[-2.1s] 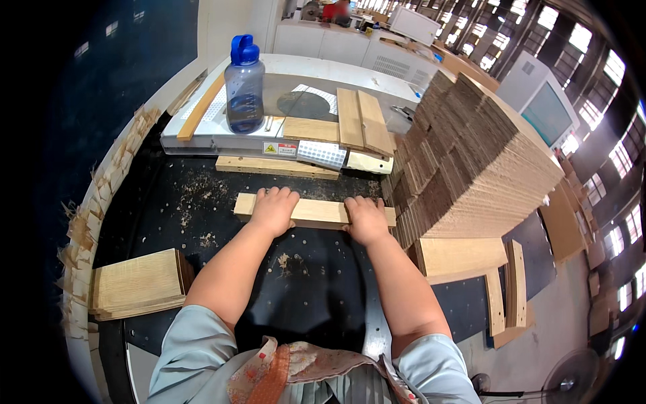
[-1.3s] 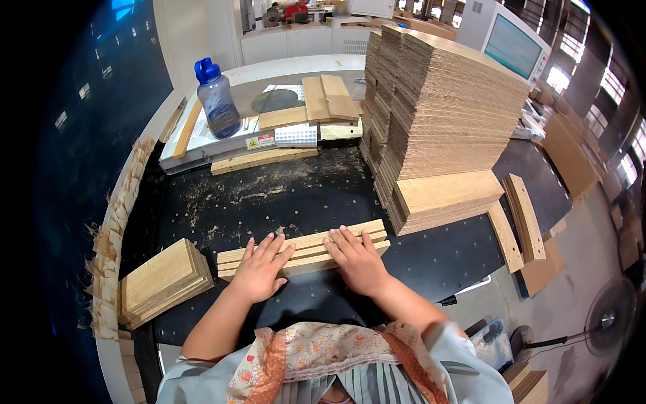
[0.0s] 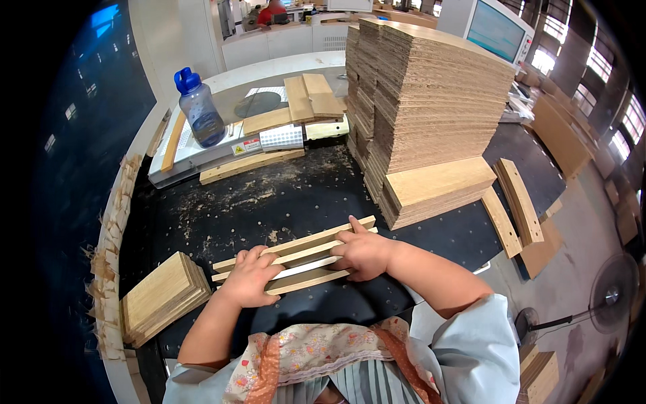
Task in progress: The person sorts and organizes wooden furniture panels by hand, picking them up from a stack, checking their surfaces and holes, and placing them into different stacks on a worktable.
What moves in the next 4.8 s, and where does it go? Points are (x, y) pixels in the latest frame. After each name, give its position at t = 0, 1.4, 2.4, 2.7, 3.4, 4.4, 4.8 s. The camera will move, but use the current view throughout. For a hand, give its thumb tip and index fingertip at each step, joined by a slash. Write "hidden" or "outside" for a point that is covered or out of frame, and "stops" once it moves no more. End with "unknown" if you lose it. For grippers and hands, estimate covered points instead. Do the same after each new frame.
bundle of narrow drilled wooden panels: (299, 259) (297, 267) (303, 282) (303, 282) (311, 275) (312, 266) (315, 264)
left hand: (274, 299)/(281, 272) (273, 298)/(278, 287) (277, 317)/(287, 296) (280, 320)/(286, 295) (281, 310)/(276, 287) (265, 297)/(263, 287) (271, 292)/(264, 284)
right hand: (353, 278)/(337, 271) (344, 283)/(334, 277) (353, 294)/(355, 289) (341, 298)/(340, 291) (327, 315)/(324, 308) (314, 295)/(315, 293) (318, 301)/(320, 297)

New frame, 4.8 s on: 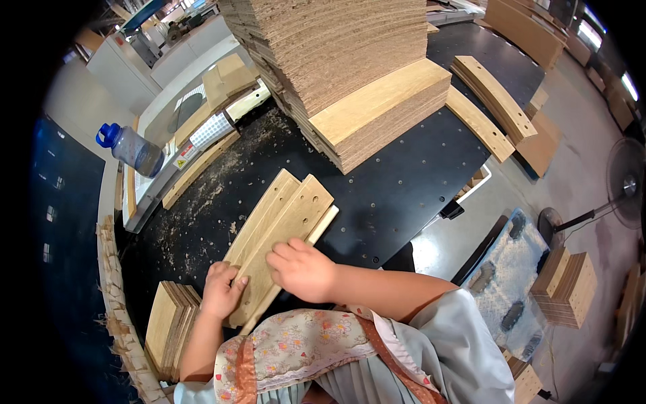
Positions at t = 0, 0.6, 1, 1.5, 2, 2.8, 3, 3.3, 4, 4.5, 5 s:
bundle of narrow drilled wooden panels: (275, 242) (279, 245) (280, 242) (291, 242) (290, 238) (295, 247) (296, 251) (287, 260) (231, 264) (190, 220) (202, 206)
left hand: (248, 285)/(240, 280) (257, 296)/(251, 290) (272, 313)/(258, 295) (270, 308)/(269, 292) (276, 305)/(272, 291) (277, 320)/(282, 296) (277, 323)/(275, 294) (267, 329)/(247, 290) (192, 310)/(145, 294) (220, 260)/(200, 224) (225, 252)/(215, 217)
right hand: (286, 281)/(287, 276) (289, 279)/(289, 275) (294, 282)/(292, 278) (299, 285)/(297, 281) (295, 286)/(293, 282) (293, 285)/(285, 282) (293, 285)/(285, 281) (283, 268)/(268, 262) (271, 275)/(250, 239) (244, 263)/(240, 214) (251, 258)/(256, 207)

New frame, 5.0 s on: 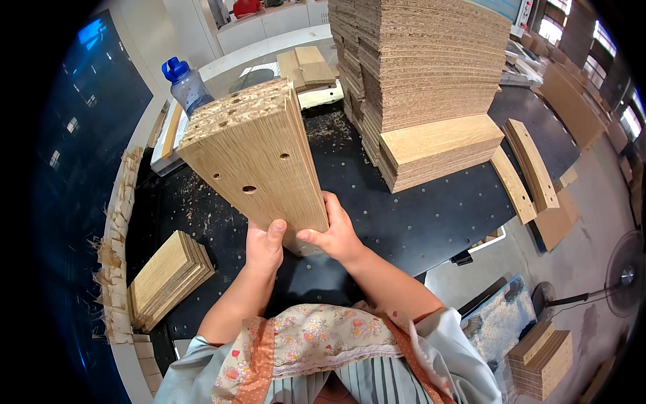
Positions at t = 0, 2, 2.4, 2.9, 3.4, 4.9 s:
bundle of narrow drilled wooden panels: (264, 172) (282, 159) (290, 144) (496, 194) (518, 174) (509, 174)
left hand: (278, 222)/(269, 187) (298, 213)/(282, 183) (305, 205)/(306, 178) (437, 257)/(437, 221) unknown
right hand: (297, 237)/(311, 193) (316, 211)/(320, 184) (340, 223)/(349, 200) (495, 250)/(484, 249) (536, 197)/(530, 210) (512, 223)/(538, 217)

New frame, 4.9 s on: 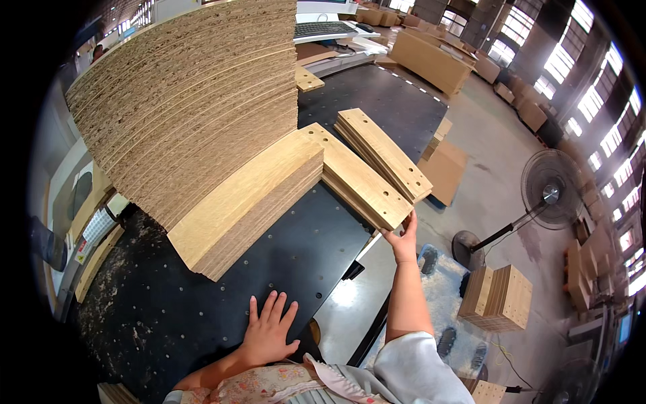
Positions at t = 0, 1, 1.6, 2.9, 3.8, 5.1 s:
thin stack of drilled wooden panels: (97, 261) (97, 261) (97, 261) (97, 261) (100, 261) (131, 292)
left hand: (297, 343)/(293, 306) (295, 345)/(291, 306) (294, 345)/(290, 306) (303, 337)/(301, 302) (93, 285)/(88, 286) (108, 323)/(111, 323)
right hand: (381, 231)/(413, 208) (382, 232)/(410, 209) (384, 235)/(411, 210) (372, 241)/(408, 220) (160, 294)/(153, 270) (175, 263)/(178, 244)

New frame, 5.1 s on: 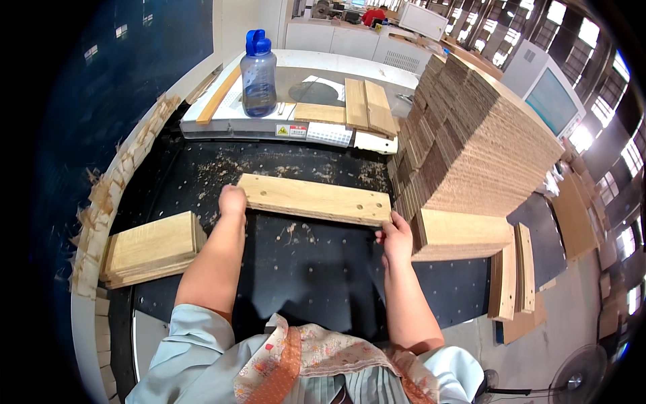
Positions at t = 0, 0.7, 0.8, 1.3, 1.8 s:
thin stack of drilled wooden panels: (315, 200) (309, 311) (306, 313) (305, 308) (315, 311)
left hand: (249, 188)/(249, 190) (238, 322)/(234, 310) (230, 321)/(225, 305) (198, 347)/(200, 347) (207, 333)/(200, 329)
right hand: (390, 225)/(395, 215) (396, 321)/(400, 309) (392, 325)/(401, 306) (352, 337)/(335, 292) (357, 329)/(337, 291)

